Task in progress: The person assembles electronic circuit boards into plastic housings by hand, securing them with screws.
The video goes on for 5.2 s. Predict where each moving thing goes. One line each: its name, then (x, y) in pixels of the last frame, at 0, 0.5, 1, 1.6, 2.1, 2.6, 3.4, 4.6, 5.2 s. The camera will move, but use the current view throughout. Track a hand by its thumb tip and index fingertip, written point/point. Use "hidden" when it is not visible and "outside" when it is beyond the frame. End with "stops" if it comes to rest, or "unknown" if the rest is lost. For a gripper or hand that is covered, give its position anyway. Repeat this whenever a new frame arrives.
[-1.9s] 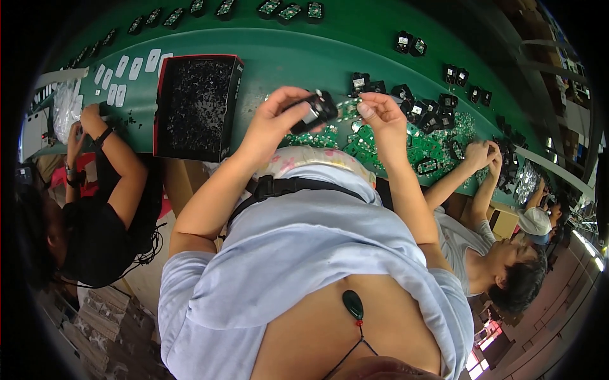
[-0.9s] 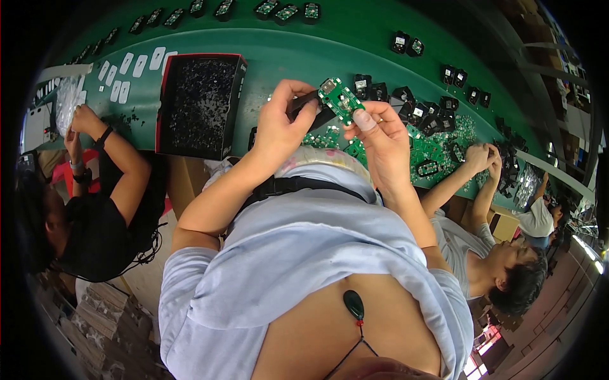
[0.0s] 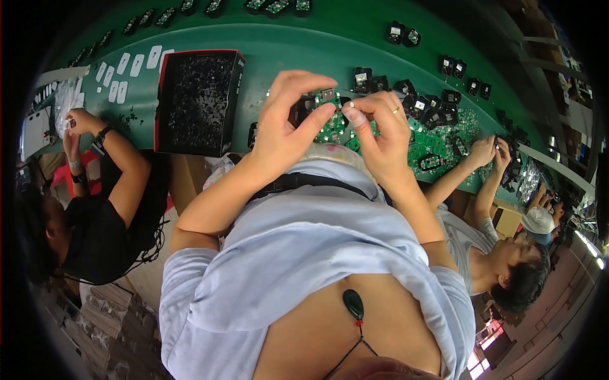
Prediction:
black plastic housing: (314, 107) (315, 112) (311, 110) (311, 115) (310, 114) (332, 117) (319, 111) (321, 40) (306, 4)
green circuit board: (329, 113) (335, 122) (328, 116) (330, 114) (329, 111) (356, 96) (317, 130) (320, 39) (306, 3)
black plastic housing: (395, 33) (395, 33) (395, 33) (395, 33) (395, 33) (395, 33) (395, 33) (395, 33) (339, 17)
left hand: (328, 106)/(328, 81) (336, 106)/(342, 97) (328, 102)/(326, 86) (332, 104)/(328, 86) (332, 105)/(330, 89) (326, 119)/(330, 89) (325, 107)/(322, 87) (316, 39)/(311, 31) (338, 49)/(326, 52)
right hand: (351, 106)/(358, 104) (348, 118)/(357, 113) (349, 127)/(355, 119) (349, 127)/(353, 117) (341, 126)/(347, 118) (375, 104)/(390, 86) (341, 140)/(331, 125) (365, 51)/(375, 46) (354, 85)/(344, 77)

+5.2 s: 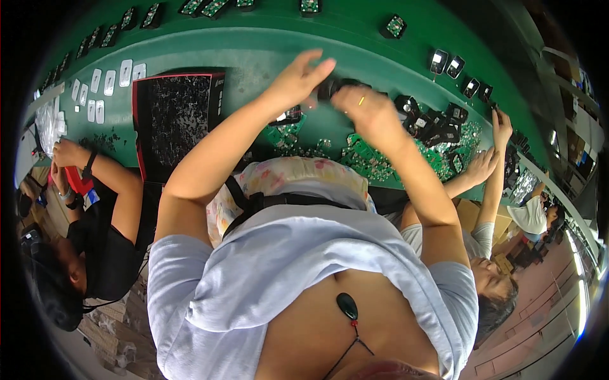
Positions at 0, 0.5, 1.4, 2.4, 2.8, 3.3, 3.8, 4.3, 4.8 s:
black plastic housing: (332, 90) (279, 260) (292, 358) (269, 343) (273, 344) (274, 354) (261, 364) (266, 363) outside
green circuit board: hidden hidden (324, 147) (321, 176) (315, 180) (321, 175) (322, 165) (317, 175) (323, 204)
left hand: (335, 64)/(320, 57) (282, 169)/(296, 157) (313, 182)/(324, 163) (294, 157)/(292, 143) (292, 156)/(289, 146) (291, 156)/(289, 145) (290, 159)/(289, 143) (313, 166)/(304, 142) (313, 191)/(321, 192)
right hand: (351, 108)/(339, 100) (336, 145)/(324, 132) (347, 157)/(348, 134) (344, 195)/(358, 174) (339, 194)/(350, 174) (347, 191)/(361, 171) (345, 181)/(358, 163) (327, 181)/(329, 177) (333, 188)/(340, 189)

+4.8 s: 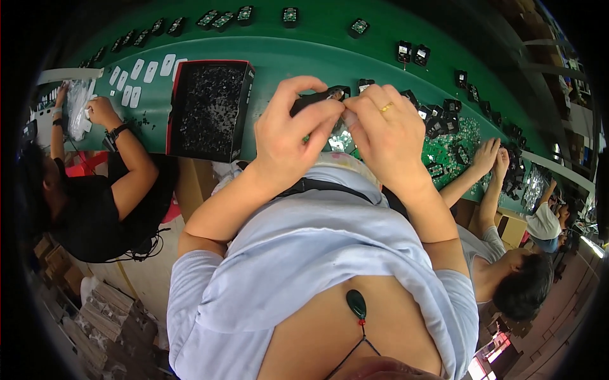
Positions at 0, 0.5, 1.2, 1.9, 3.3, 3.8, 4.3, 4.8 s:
black plastic housing: (316, 103) (315, 120) (318, 112) (318, 109) (317, 103) (323, 86) (322, 63) (298, 32)
green circuit board: (340, 123) (340, 136) (328, 112) (328, 109) (338, 95) (323, 84) (322, 62) (298, 30)
black plastic housing: (403, 52) (403, 52) (403, 52) (403, 52) (403, 52) (403, 52) (403, 52) (379, 39)
left hand: (331, 112)/(338, 104) (336, 127)/(337, 115) (329, 117)/(329, 94) (333, 116)/(333, 95) (326, 108)/(320, 101) (334, 113)/(316, 99) (322, 80)/(316, 80) (309, 12)/(298, 6)
right hand: (348, 112)/(353, 106) (347, 128)/(353, 120) (349, 139)/(353, 126) (350, 134)/(353, 124) (348, 113)/(355, 108) (338, 109)/(342, 103) (341, 93)/(350, 79) (374, 53)/(390, 39)

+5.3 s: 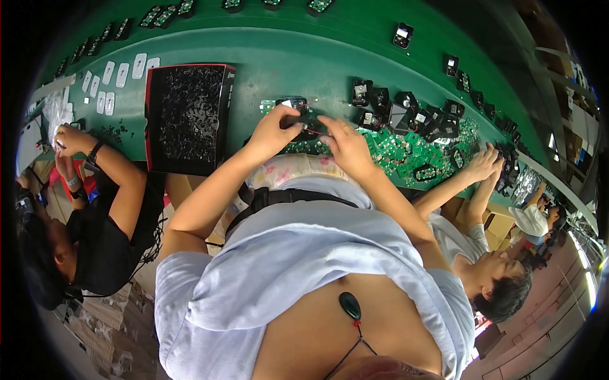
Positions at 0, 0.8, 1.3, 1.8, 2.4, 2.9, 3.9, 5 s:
black plastic housing: (304, 124) (291, 128) (291, 126) (308, 139) (319, 145) (310, 142) (317, 137) (309, 172)
green circuit board: hidden hidden (326, 128) (336, 110) (343, 120) (347, 123) (326, 132) (333, 177)
left hand: (299, 125)/(297, 117) (286, 123)/(286, 118) (282, 124)/(283, 121) (304, 134)/(304, 124) (311, 140)/(304, 131) (305, 131)/(296, 125) (323, 131)/(314, 117) (330, 159)/(331, 152)
right hand: (322, 143)/(322, 117) (346, 139)/(351, 130) (326, 140)/(331, 120) (334, 117)/(339, 101) (353, 132)/(348, 122) (359, 137)/(347, 135) (337, 143)/(349, 134) (340, 167)/(348, 159)

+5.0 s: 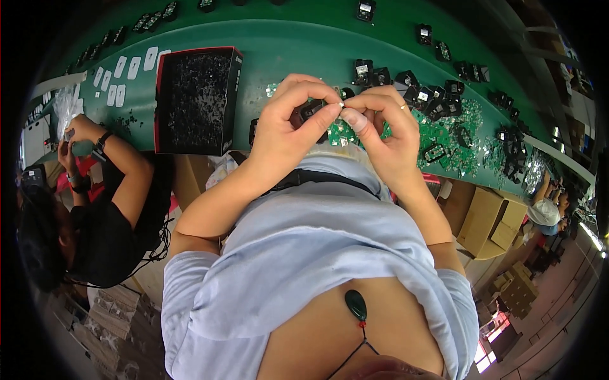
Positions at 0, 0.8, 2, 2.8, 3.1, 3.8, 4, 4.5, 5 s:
black plastic housing: (314, 112) (311, 107) (316, 105) (312, 107) (320, 97) (331, 104) (334, 101) (332, 93) (322, 49)
green circuit board: (339, 126) (338, 107) (341, 105) (337, 102) (347, 98) (348, 107) (342, 102) (334, 93) (322, 49)
left hand: (335, 108)/(335, 101) (334, 100)/(328, 81) (334, 96)/(334, 81) (332, 96)/(331, 80) (335, 97)/(332, 72) (331, 104)/(329, 93) (337, 104)/(332, 87) (336, 98)/(325, 76) (319, 47)/(315, 43)
right hand: (346, 115)/(352, 107) (356, 135)/(358, 115) (360, 130)/(361, 115) (346, 116)/(348, 100) (349, 113)/(367, 78) (361, 117)/(358, 107) (355, 112)/(352, 103) (345, 108)/(341, 93) (337, 52)/(342, 41)

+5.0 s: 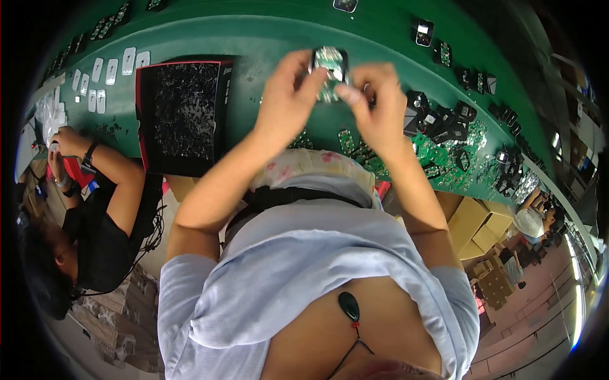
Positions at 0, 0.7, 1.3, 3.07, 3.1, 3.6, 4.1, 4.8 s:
black plastic housing: (345, 4) (331, 51) (311, 131) (325, 166) (325, 174) (322, 187) (315, 194) (320, 192)
green circuit board: hidden hidden (341, 124) (339, 174) (339, 180) (343, 202) (339, 202) (340, 195)
left hand: (325, 71)/(320, 60) (332, 50)/(327, 31) (307, 128)/(305, 118) (340, 163)/(344, 144) (340, 169)/(346, 151) (345, 185)/(345, 175) (341, 185)/(344, 176) (343, 186)/(347, 168)
right hand: (347, 83)/(355, 71) (340, 58)/(344, 44) (346, 133)/(354, 124) (355, 170)/(361, 164) (354, 171)/(360, 166) (354, 190)/(363, 185) (357, 200)/(364, 202) (356, 208)/(354, 207)

